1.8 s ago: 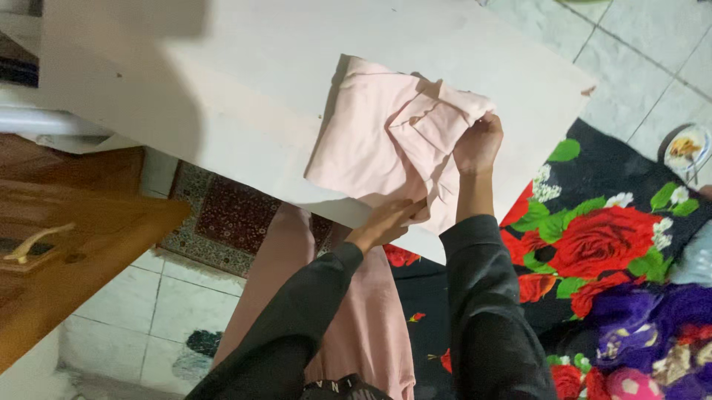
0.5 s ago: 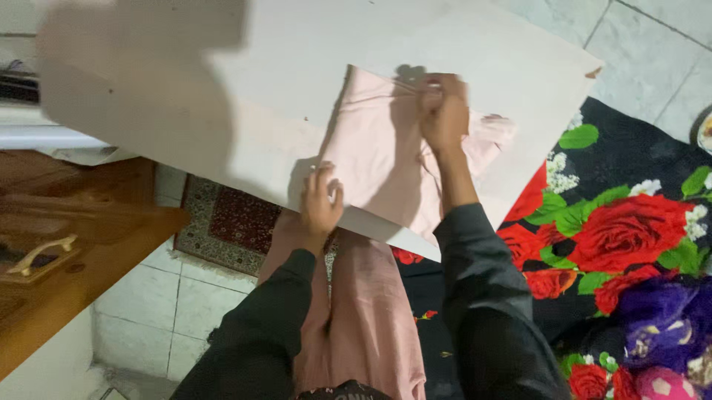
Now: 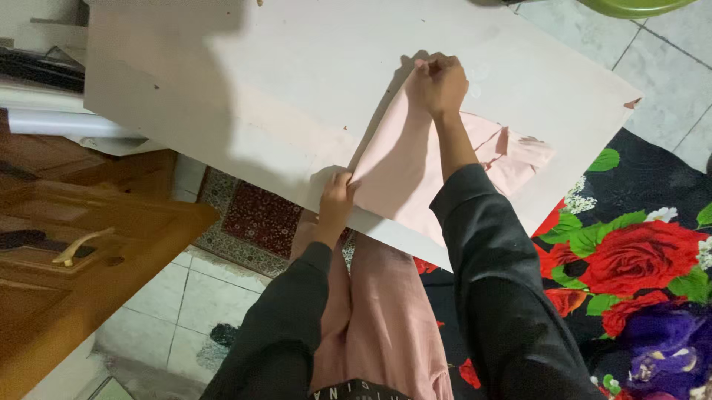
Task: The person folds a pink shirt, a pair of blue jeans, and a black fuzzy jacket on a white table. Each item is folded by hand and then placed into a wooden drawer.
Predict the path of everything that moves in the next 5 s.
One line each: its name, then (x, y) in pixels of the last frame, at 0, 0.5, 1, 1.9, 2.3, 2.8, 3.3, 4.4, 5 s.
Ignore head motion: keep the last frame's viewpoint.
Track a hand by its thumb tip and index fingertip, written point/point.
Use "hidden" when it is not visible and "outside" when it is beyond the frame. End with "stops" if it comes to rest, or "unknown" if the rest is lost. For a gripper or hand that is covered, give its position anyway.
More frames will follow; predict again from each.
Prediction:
pink shirt: (428, 167) (440, 163) (455, 157) (461, 160) (455, 165) (449, 162) (460, 158) (429, 156) (463, 153)
left hand: (358, 182)/(350, 175) (366, 187)/(358, 172) (477, 172)/(465, 153) (491, 136)/(469, 144) (479, 135)/(472, 143) (474, 124)/(469, 128) (479, 129)/(465, 97) (385, 201)/(376, 194) (428, 125)/(412, 99)
right hand: (420, 63)/(424, 65) (459, 117)/(484, 104) (491, 194)/(500, 181) (511, 182)/(516, 171) (455, 201)/(460, 185) (449, 213)/(454, 203) (465, 216)/(476, 186) (496, 156)/(509, 156) (483, 182)/(506, 205)

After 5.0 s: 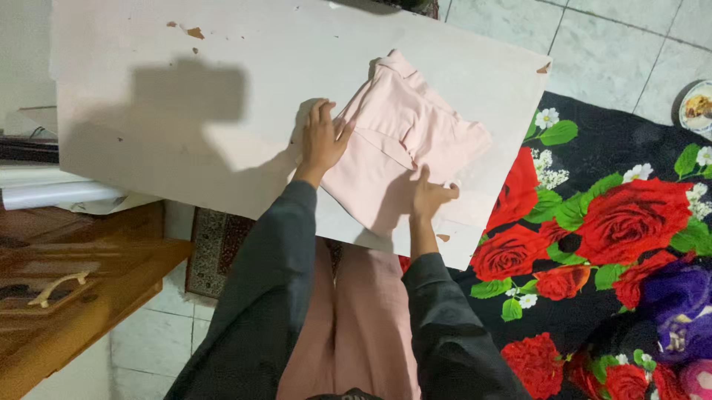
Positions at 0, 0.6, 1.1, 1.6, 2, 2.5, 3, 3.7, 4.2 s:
pink shirt: (395, 142) (391, 142) (331, 164) (158, 251) (109, 380) (145, 321) (85, 319) (27, 276) (42, 303)
left hand: (351, 122)/(332, 102) (357, 137)/(372, 124) (312, 203)/(299, 178) (178, 309)/(150, 293) outside (73, 363)/(70, 357) (25, 315)/(16, 309) (21, 316)/(23, 304) (39, 347)/(35, 334)
right hand: (424, 166)/(455, 184) (424, 157)/(438, 148) (362, 182)/(351, 155) (196, 261)/(142, 243) (140, 373)/(97, 365) (118, 298)/(120, 288) (81, 306)/(90, 302) (43, 282)/(45, 280) (9, 292)/(24, 285)

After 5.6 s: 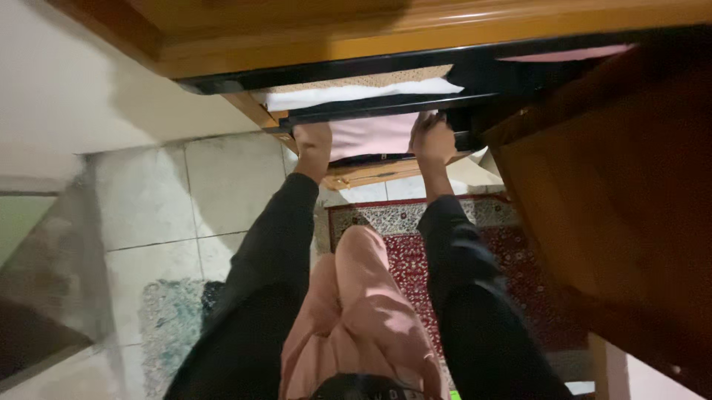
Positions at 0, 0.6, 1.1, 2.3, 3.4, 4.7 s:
pink shirt: (373, 136) (488, 115) stops
left hand: (324, 132)/(319, 117) (358, 226)/(351, 203) outside outside outside outside
right hand: (428, 114)/(435, 121) (493, 241)/(494, 238) outside outside outside outside

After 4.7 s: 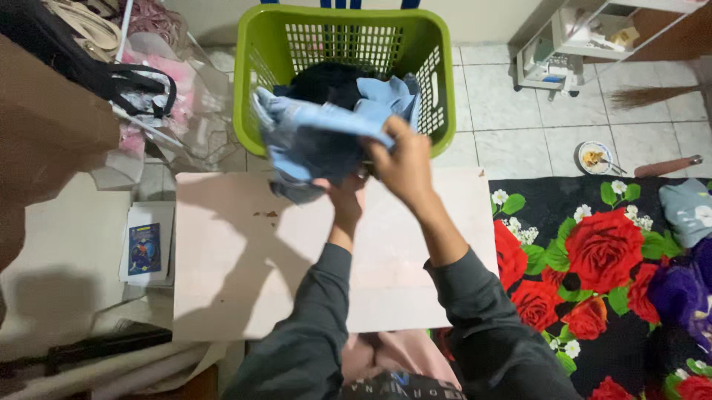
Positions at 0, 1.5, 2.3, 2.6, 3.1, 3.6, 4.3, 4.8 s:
light blue jeans: (334, 124) (349, 256) (362, 252) (357, 232) (338, 220) (322, 251) (354, 249) (385, 258)
left hand: (316, 182)/(357, 153) (254, 376)/(252, 316) (261, 261)/(270, 240) (285, 229)/(273, 216) (271, 230)/(269, 227) (264, 303)/(259, 300) (371, 300)/(375, 304) (406, 307)/(392, 296)
right hand: (368, 137)/(375, 137) (473, 216)/(463, 197) (477, 272)/(506, 266) (455, 239)/(482, 231) (404, 224)/(440, 219) (408, 287)/(414, 283) (440, 302)/(421, 291) (483, 283)/(477, 276)

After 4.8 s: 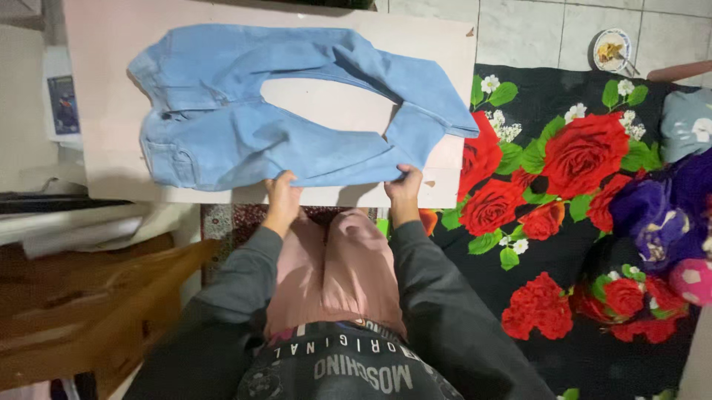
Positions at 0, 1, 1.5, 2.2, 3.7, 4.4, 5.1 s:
light blue jeans: (289, 122) (271, 134) (271, 148) (272, 139) (237, 105) (224, 106) (248, 100)
left hand: (294, 178)/(283, 165) (275, 189)/(270, 181) (269, 202)/(265, 189) (282, 209)/(278, 208) (138, 128)/(135, 138) (109, 136)/(69, 135) (221, 79)/(225, 62)
right hand: (401, 164)/(399, 156) (408, 144)/(402, 133) (404, 164)/(398, 170) (413, 185)/(408, 184) (249, 130)/(268, 121) (215, 123)/(218, 103) (386, 104)/(392, 96)

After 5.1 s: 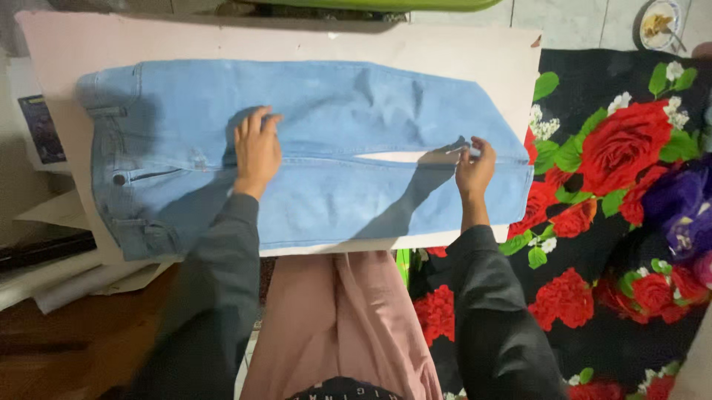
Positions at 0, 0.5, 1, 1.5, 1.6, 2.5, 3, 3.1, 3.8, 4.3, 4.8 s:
light blue jeans: (306, 156) (325, 151) (348, 143) (351, 188) (344, 189) (348, 202) (315, 195) (297, 192) (269, 190) (263, 180) (255, 177)
left hand: (275, 135)/(279, 114) (317, 98)/(308, 74) (264, 70)/(266, 75) (306, 222)/(325, 205) (315, 231)/(331, 212) (324, 256)/(341, 237) (221, 221)/(205, 198) (184, 218)/(159, 201) (106, 198)/(70, 206) (71, 218)/(60, 224) (78, 185)/(56, 195)
right hand: (466, 148)/(474, 139) (460, 104)/(468, 71) (500, 111)/(514, 100) (511, 186)/(521, 187) (509, 201)/(514, 184) (500, 221)/(507, 210) (341, 182)/(342, 165) (300, 168)/(300, 149) (216, 142)/(253, 146) (228, 130)/(253, 138) (180, 136)/(225, 137)

